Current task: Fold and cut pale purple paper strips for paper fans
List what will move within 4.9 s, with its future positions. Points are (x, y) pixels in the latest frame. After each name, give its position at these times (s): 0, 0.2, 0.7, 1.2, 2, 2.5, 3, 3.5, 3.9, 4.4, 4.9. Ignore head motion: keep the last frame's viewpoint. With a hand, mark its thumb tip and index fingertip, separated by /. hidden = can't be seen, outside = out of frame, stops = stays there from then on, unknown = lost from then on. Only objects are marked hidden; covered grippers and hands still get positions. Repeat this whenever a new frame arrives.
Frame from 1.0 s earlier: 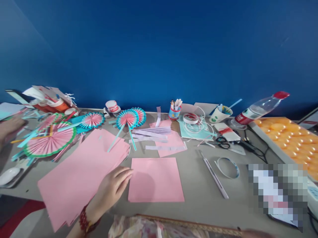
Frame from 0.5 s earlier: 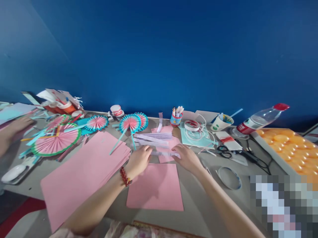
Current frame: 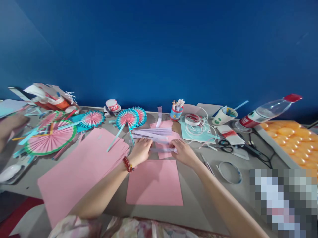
pale purple paper strip: (162, 149) (161, 149) (162, 153) (154, 170) (150, 173) (150, 166) (149, 165) stops
left hand: (150, 150)/(151, 148) (151, 150)/(152, 148) (153, 151)/(153, 153) (139, 168)/(140, 166) (132, 172)/(134, 173) (131, 167)/(133, 166) (131, 167)/(132, 163) (129, 168)/(132, 162) (130, 168)/(132, 162) (130, 168)/(132, 160) (131, 167)/(132, 159)
right hand: (175, 152)/(170, 148) (174, 152)/(169, 149) (175, 154)/(172, 155) (170, 170)/(168, 170) (163, 174)/(161, 174) (161, 165)/(159, 166) stops

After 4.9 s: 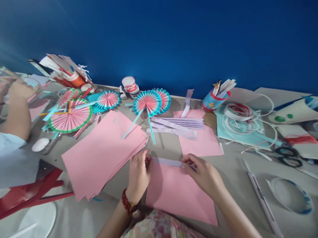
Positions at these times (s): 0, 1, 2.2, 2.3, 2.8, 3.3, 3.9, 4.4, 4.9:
pale purple paper strip: (172, 163) (172, 162) (172, 162) (171, 162) (176, 163) (179, 164) (180, 166) stops
left hand: (148, 160)/(151, 152) (148, 161)/(149, 153) (148, 160)/(150, 156) (148, 160)/(151, 157) (181, 203)/(179, 168) (180, 203)/(180, 168) stops
right hand: (186, 164)/(184, 164) (187, 164)/(184, 164) (186, 163)/(184, 164) (185, 163)/(184, 163) (185, 163)/(183, 163) (186, 167)/(184, 166) (189, 171)/(184, 166) (191, 168)/(186, 163) (196, 173)/(190, 167)

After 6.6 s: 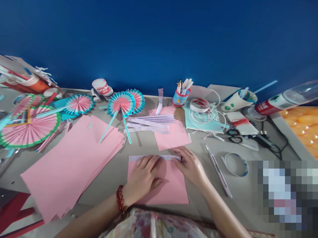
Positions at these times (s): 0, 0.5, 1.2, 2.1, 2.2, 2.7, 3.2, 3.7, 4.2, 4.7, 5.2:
pale purple paper strip: (159, 157) (158, 156) (158, 156) (158, 156) (158, 156) (158, 156) (159, 156) (161, 157) (160, 158) (162, 159) (152, 160)
left hand: (165, 179)/(163, 159) (165, 180)/(163, 160) (165, 179)/(162, 159) (165, 179)/(163, 160) (164, 179)/(162, 160) (163, 178)/(162, 160) (163, 178)/(162, 160) (165, 178)/(163, 159) (167, 184)/(167, 157) (162, 182)/(163, 159) (129, 177)/(125, 157)
right hand: (176, 157)/(171, 151) (178, 156)/(173, 151) (180, 157)/(176, 150) (180, 158)/(176, 152) (180, 158)/(176, 152) (181, 157)/(177, 150) (180, 164)/(174, 156) (180, 170)/(179, 154) (177, 171)/(179, 154) (176, 173)/(174, 157) (171, 173)/(168, 158)

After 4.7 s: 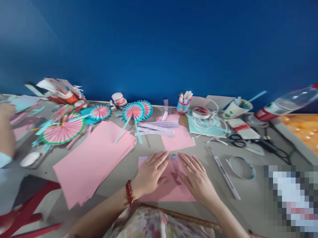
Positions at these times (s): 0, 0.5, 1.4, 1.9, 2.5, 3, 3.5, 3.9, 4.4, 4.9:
pale purple paper strip: (169, 157) (160, 158) (160, 158) (160, 158) (166, 155) (169, 154) stops
pale purple paper strip: hidden hidden hidden hidden hidden (162, 129) (165, 124) (169, 148) (173, 157) (174, 161)
left hand: (169, 179)/(170, 157) (139, 173)/(137, 154) (137, 160)/(140, 163) (122, 168)/(124, 165) (153, 179)/(152, 156) (150, 172)/(154, 158) (151, 168)/(155, 157) (162, 153)/(165, 138) (177, 159)/(170, 163) (180, 163)/(173, 167)
right hand: (182, 171)/(180, 156) (178, 173)/(175, 158) (179, 171)/(175, 158) (178, 171)/(174, 157) (184, 165)/(185, 153) (176, 137)/(175, 136) (182, 127)/(181, 126) (186, 143)/(184, 141) (187, 158)/(183, 149) (183, 163)/(180, 154)

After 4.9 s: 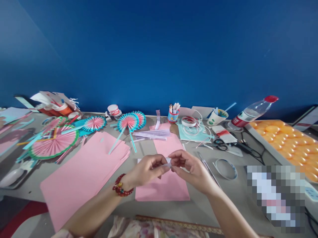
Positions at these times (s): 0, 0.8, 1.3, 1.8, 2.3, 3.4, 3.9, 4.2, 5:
pale purple paper strip: (165, 166) (163, 167) (162, 163) (154, 155) (144, 171) (162, 193) (161, 197) stops
left hand: (171, 166)/(166, 172) (170, 168)/(165, 173) (164, 163)/(162, 169) (157, 154)/(156, 162) (138, 150)/(138, 150) (137, 191)/(137, 195) (137, 194)/(136, 199) stops
right hand: (173, 166)/(170, 159) (173, 168)/(170, 162) (234, 192)/(232, 195) unknown

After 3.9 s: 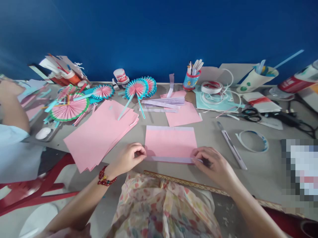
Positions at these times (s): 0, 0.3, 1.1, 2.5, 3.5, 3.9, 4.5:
left hand: (145, 154)/(144, 158) (145, 155)/(145, 158) (146, 154)/(145, 158) (144, 155)/(144, 158) (143, 155)/(144, 156) (145, 154)/(144, 154) (157, 186)/(160, 157)
right hand: (195, 158)/(198, 163) (194, 159)/(198, 164) (194, 159)/(197, 164) (194, 159)/(198, 164) (195, 159)/(195, 159) (209, 161)/(197, 158) (196, 181)/(194, 159)

